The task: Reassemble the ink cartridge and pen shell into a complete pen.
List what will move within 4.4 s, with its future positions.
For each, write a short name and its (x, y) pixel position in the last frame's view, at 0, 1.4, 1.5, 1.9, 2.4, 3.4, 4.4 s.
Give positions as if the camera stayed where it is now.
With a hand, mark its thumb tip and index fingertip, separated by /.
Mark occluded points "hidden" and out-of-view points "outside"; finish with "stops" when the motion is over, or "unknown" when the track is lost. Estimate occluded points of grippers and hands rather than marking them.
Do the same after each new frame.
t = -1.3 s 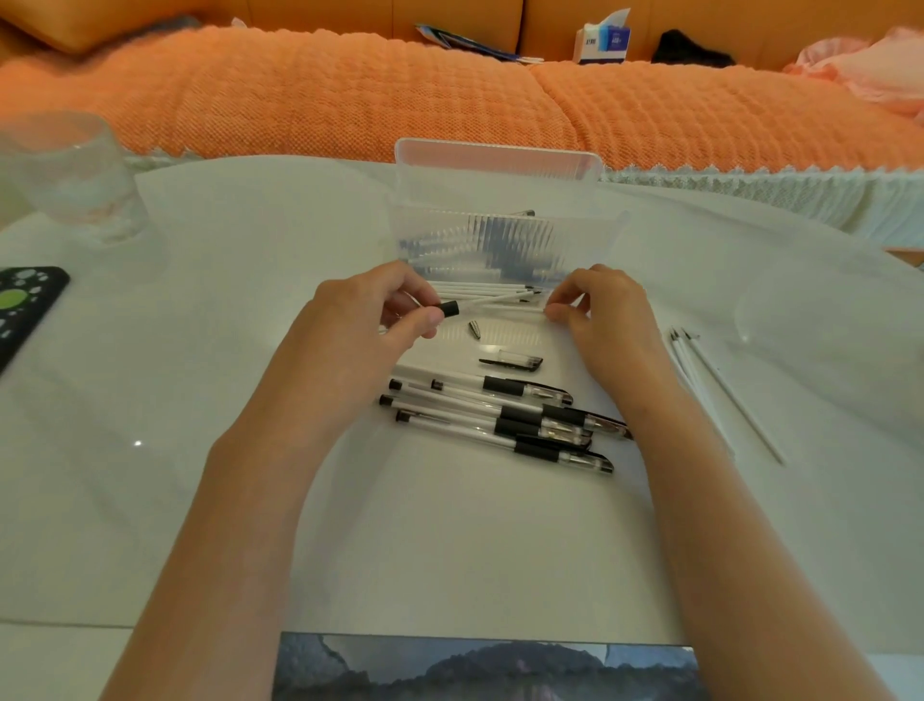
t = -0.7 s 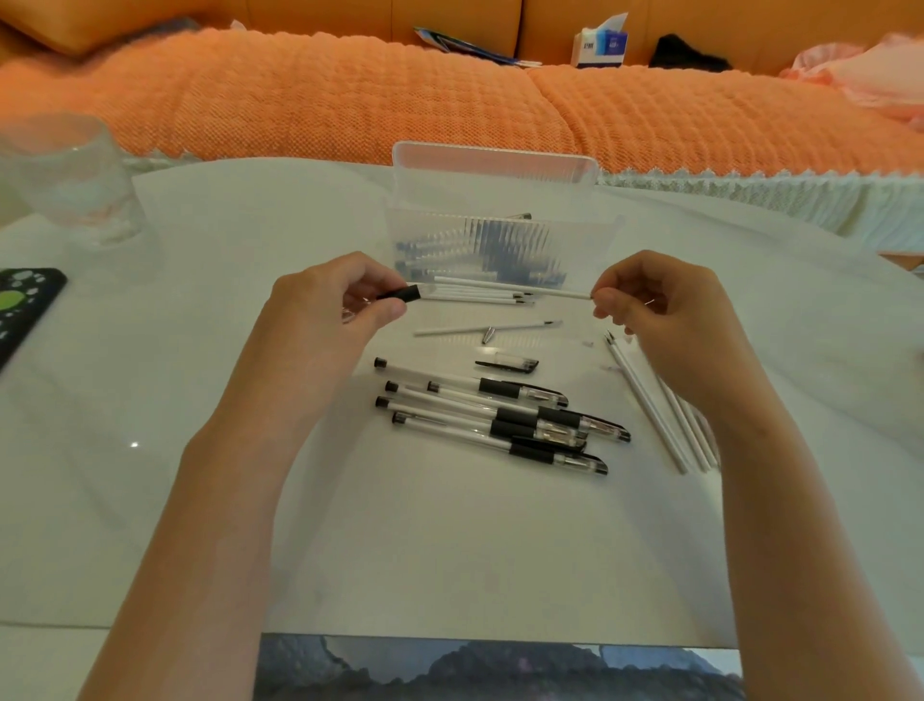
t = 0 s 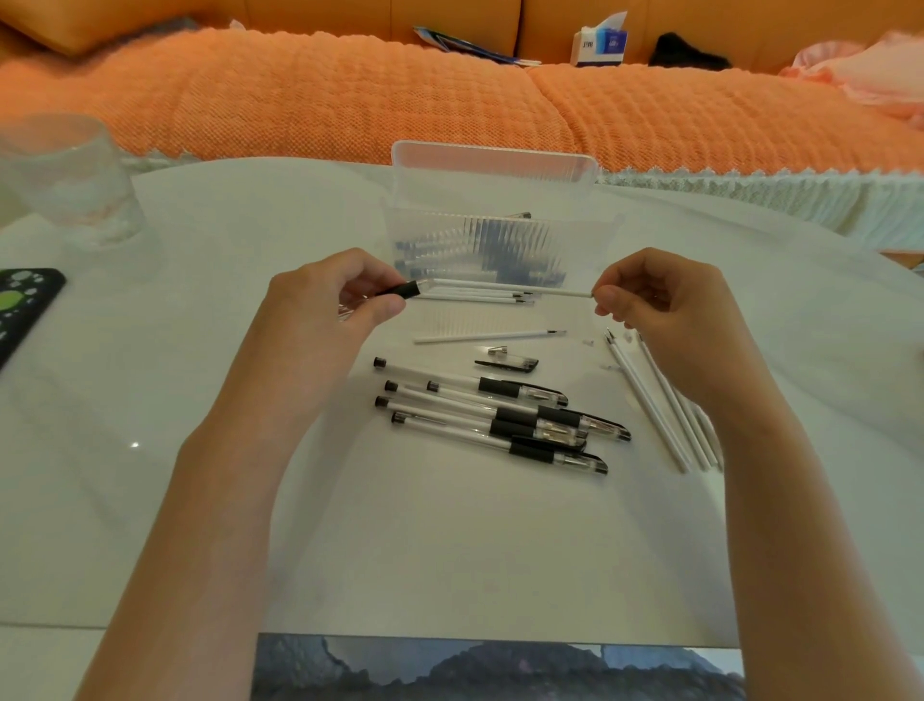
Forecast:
clear pen barrel with black grip: (396, 293) (434, 333) (436, 336) (441, 334) (440, 338) (421, 333) (413, 332)
white ink refill: (514, 288) (490, 323) (493, 328) (496, 325) (502, 326) (481, 320) (471, 321)
left hand: (403, 296)/(412, 284) (504, 330)/(493, 317) (505, 329)/(495, 322) (508, 324)/(501, 321) (503, 319)/(495, 332) (474, 321)/(479, 321) (459, 322)/(471, 319)
right hand: (599, 289)/(591, 292) (503, 309)/(499, 321) (501, 317)/(497, 325) (502, 311)/(497, 321) (518, 321)/(517, 324) (603, 345)/(587, 342) (496, 340)/(484, 343)

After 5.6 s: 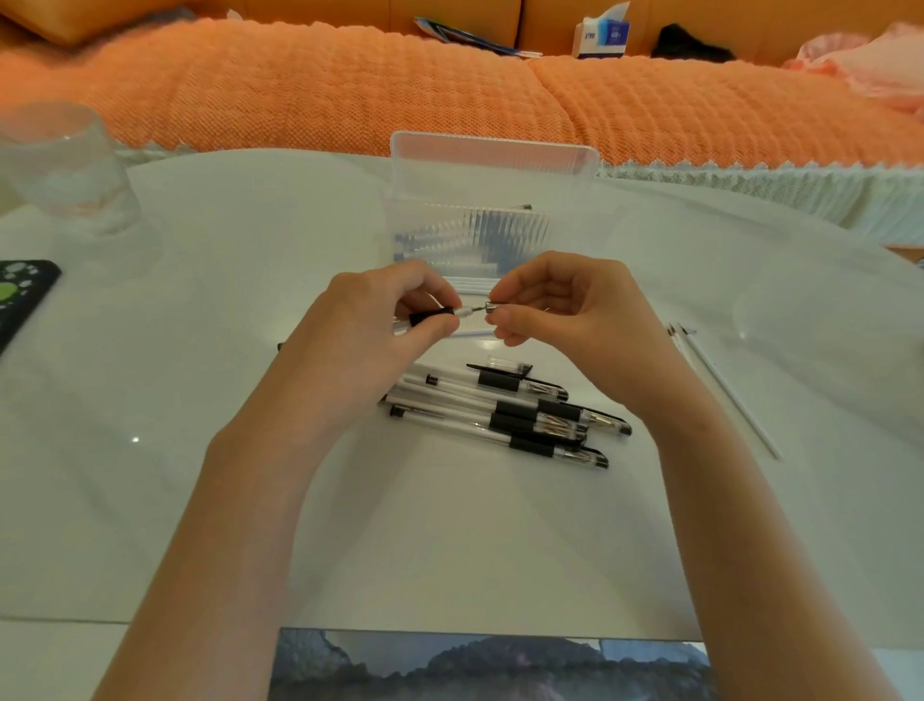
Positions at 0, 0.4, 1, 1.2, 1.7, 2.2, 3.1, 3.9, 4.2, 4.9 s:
clear pen barrel with black grip: (417, 319) (425, 322) (425, 323) (426, 319) (430, 310) (447, 315) (436, 311) (463, 320) (463, 318) (436, 290)
clear pen cap with black clip: (501, 367) (501, 367) (501, 367) (501, 367) (501, 367) (501, 367) (517, 312) (502, 320) (499, 319) (489, 278)
left hand: (465, 319)/(468, 306) (474, 328)/(475, 304) (473, 336)/(472, 312) (482, 333)/(478, 301) (476, 301)/(471, 297) (465, 323)/(463, 307) (444, 311)/(454, 302) (458, 320)/(475, 315) (451, 315)/(472, 310) (434, 292)/(455, 278)
right hand: (493, 314)/(493, 299) (484, 293)/(478, 312) (474, 323)/(479, 317) (478, 308)/(480, 321) (489, 299)/(491, 308) (495, 308)/(497, 314) (537, 311)/(532, 302) (520, 316)/(507, 307) (517, 321)/(504, 311) (559, 312)/(544, 304)

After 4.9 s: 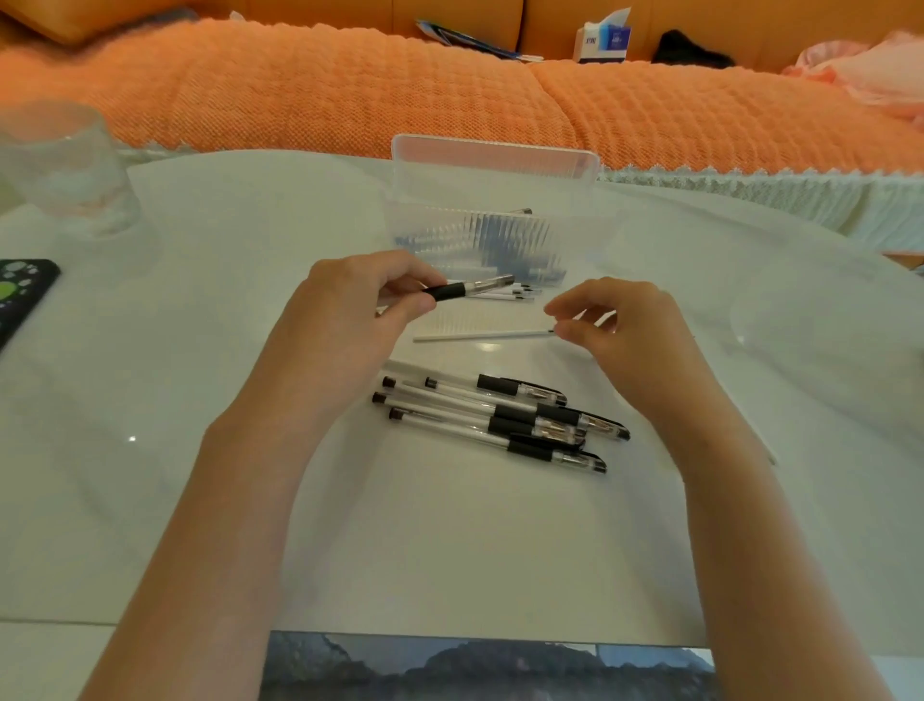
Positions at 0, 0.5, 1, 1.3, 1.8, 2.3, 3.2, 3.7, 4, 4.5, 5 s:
clear pen barrel with black grip: (436, 293) (486, 182) (467, 212) (450, 207) (420, 199) hidden hidden hidden hidden hidden hidden
clear pen cap with black clip: (489, 283) (537, 181) hidden hidden hidden hidden hidden hidden hidden hidden hidden
clear pen barrel with black grip: (468, 380) (468, 380) (469, 377) (472, 374) (471, 363) (473, 361) (483, 316) (477, 321) (468, 318) (443, 304) (450, 322)
clear pen cap with black clip: (541, 393) (541, 393) hidden hidden hidden hidden (547, 313) (538, 307) (549, 294) (531, 368) (525, 380)
metal pen tip cone: hidden hidden hidden hidden hidden hidden hidden hidden hidden (500, 293) (511, 322)
left hand: (434, 295)/(455, 281) (484, 186)/(501, 169) (480, 192)/(493, 197) (461, 177)/(478, 181) (414, 117)/(420, 155) (403, 117)/(423, 174) (534, 330)/(538, 311) (543, 314)/(528, 311) (532, 305)/(506, 333) (500, 323)/(477, 289) (503, 333)/(494, 314)
right hand: (559, 316)/(543, 308) (520, 318)/(513, 319) (507, 383)/(512, 375) (512, 374)/(514, 369) (514, 366)/(512, 360) (516, 361)/(517, 358) (531, 311)/(533, 319) (532, 309)/(529, 313) (541, 300)/(539, 300) (515, 368)/(516, 361) (516, 313)/(513, 313)

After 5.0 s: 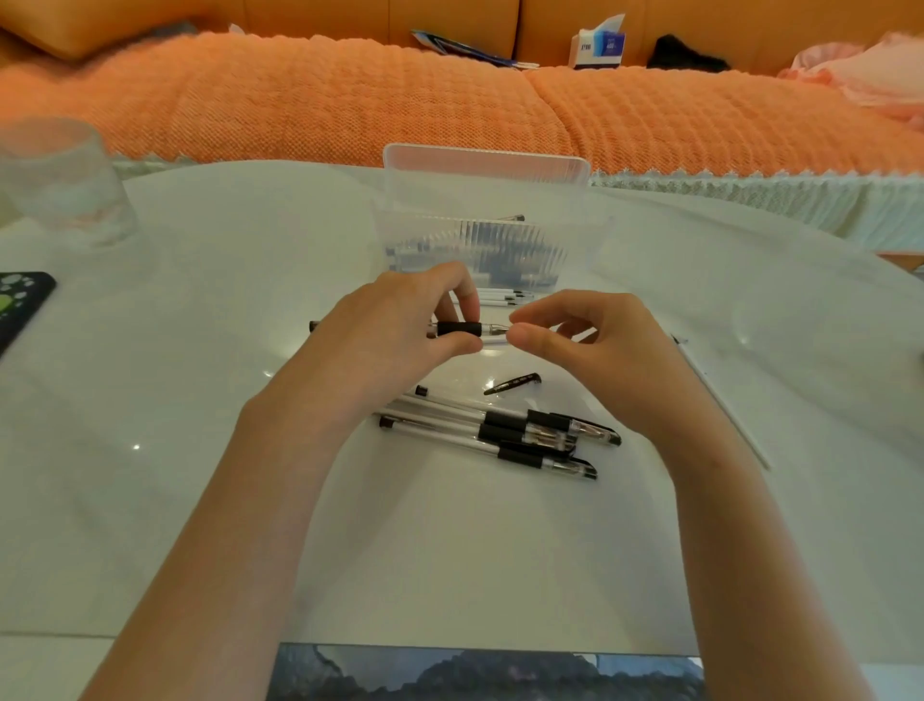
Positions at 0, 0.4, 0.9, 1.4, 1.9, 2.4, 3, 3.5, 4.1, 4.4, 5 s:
clear pen barrel with black grip: (437, 330) (448, 325) (490, 327) (472, 327) (463, 319) (476, 312) (459, 324) (452, 325) (406, 289) (394, 285) (390, 296)
metal pen tip cone: (498, 330) (508, 331) (518, 326) (531, 323) (497, 365) stops
white ink refill: hidden hidden hidden (511, 323) (499, 305) (509, 292) (667, 353) hidden hidden hidden hidden
white ink refill: (488, 341) (488, 341) (488, 341) (488, 341) (488, 341) (488, 341) (488, 341) (488, 341) (501, 279) (494, 285) (491, 304)
left hand: (492, 340)/(483, 321) (506, 330)/(500, 332) (503, 323)/(503, 321) (474, 323)/(476, 333) (471, 321)/(468, 320) (487, 317)/(483, 315) (470, 330)/(466, 330) (462, 330)/(459, 327) (418, 294)/(415, 289) (407, 290)/(400, 285) (399, 300)/(399, 295)
right hand: (505, 320)/(502, 319) (504, 328)/(503, 330) (514, 323)/(514, 319) (524, 326)/(526, 318) (493, 356)/(489, 356) (528, 274)/(511, 279) (653, 296)/(647, 309) (554, 321)/(547, 310) (571, 300)/(565, 301) (567, 304)/(561, 306) (567, 318)/(555, 318)

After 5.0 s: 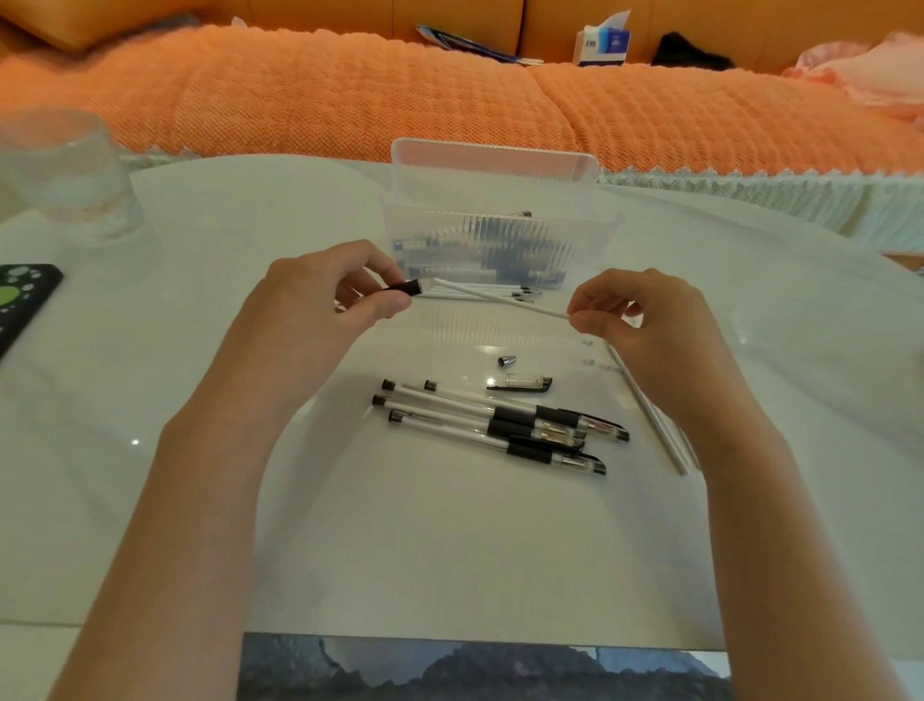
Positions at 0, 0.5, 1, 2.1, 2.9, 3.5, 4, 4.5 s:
clear pen barrel with black grip: (400, 290) (389, 304) (439, 323) (451, 329) (412, 329) (423, 327) (424, 330) (434, 333)
metal pen tip cone: (507, 360) (507, 360) (507, 360) (507, 360) (507, 360) (511, 334) (501, 320) (495, 331)
white ink refill: (504, 299) (493, 315) (504, 322) (516, 315) (474, 318) (481, 319) (484, 324) hidden
left hand: (409, 294)/(409, 290) (414, 315)/(414, 298) (472, 331)/(472, 318) (512, 308)/(508, 317) (470, 318)/(473, 314) (467, 335)/(467, 320) (473, 337)/(477, 324) (485, 346)/(489, 321)
right hand: (575, 315)/(564, 314) (569, 321)/(558, 323) (529, 297)/(518, 289) (526, 314)/(523, 314) (564, 336)/(556, 332) (510, 336)/(508, 332) (498, 320)/(499, 312) (493, 300)/(485, 323)

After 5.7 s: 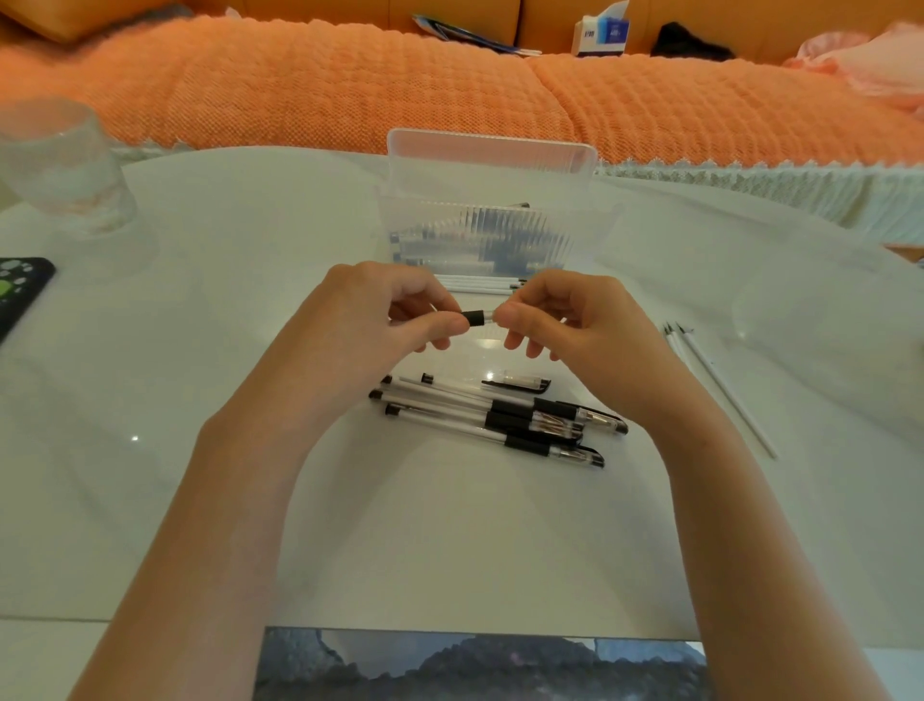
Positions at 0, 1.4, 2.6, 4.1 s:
clear pen barrel with black grip: (466, 318) (460, 327) (471, 242) hidden
clear pen cap with black clip: (517, 382) (497, 328) (535, 239) hidden
capped clear pen with black grip: (524, 402) (524, 402) (524, 402) (486, 321)
left hand: (471, 324)/(468, 322) (465, 331)/(476, 322) (473, 248)/(496, 226) (471, 330)/(480, 317)
right hand: (497, 300)/(499, 321) (511, 324)/(504, 317) (534, 390)/(542, 386) (536, 299)/(531, 297)

